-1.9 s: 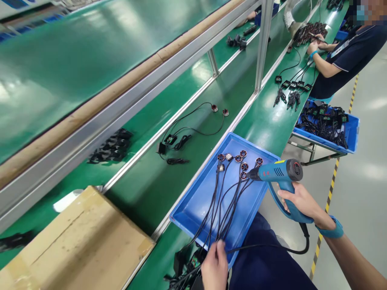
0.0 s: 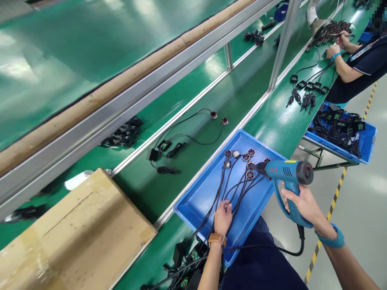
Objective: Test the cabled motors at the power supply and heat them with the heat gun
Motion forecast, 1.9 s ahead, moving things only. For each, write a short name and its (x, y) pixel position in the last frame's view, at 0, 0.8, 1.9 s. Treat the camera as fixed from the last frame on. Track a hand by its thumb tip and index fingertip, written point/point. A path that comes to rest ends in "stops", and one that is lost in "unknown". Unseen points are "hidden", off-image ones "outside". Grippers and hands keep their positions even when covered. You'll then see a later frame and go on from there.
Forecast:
blue heat gun: (289, 177) (281, 165) (234, 126)
black cabled motor pair with adapter: (178, 145) (178, 145) (171, 124)
bunch of black cabled motors: (230, 200) (227, 200) (233, 163)
left hand: (229, 204)/(230, 203) (225, 220)/(226, 218) (204, 150)/(201, 148)
right hand: (282, 190)/(283, 188) (273, 176)/(276, 177) (228, 133)/(232, 137)

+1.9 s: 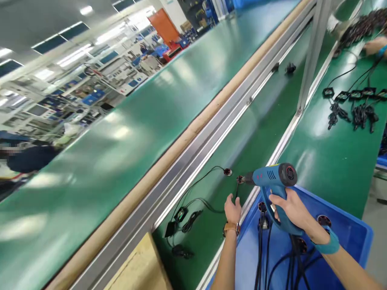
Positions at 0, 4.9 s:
blue heat gun: (273, 181) outside

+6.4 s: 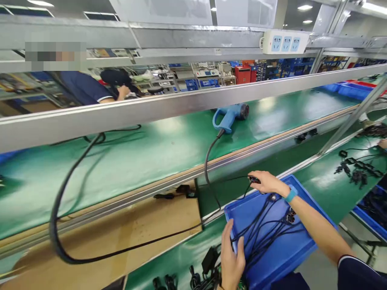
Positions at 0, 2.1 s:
black cabled motor pair with adapter: (224, 182) (258, 224)
right hand: (251, 184)/(247, 178) (303, 193)/(297, 187)

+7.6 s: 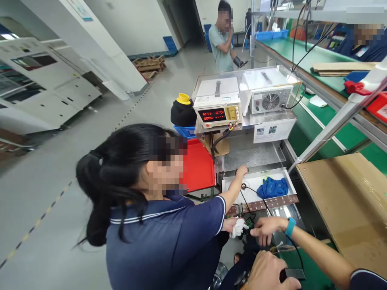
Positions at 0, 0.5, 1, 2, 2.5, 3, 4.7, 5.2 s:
black cabled motor pair with adapter: (266, 242) (262, 263) (267, 263) (257, 256) (259, 262) (264, 279) hidden (259, 270)
left hand: (303, 285)/(288, 282) outside (264, 255)/(264, 261) (263, 248)/(263, 250) (260, 252)/(260, 260) (262, 259)/(263, 258) unknown
right hand: (248, 233)/(258, 236) (251, 257)/(257, 260) (262, 252)/(262, 252) unknown

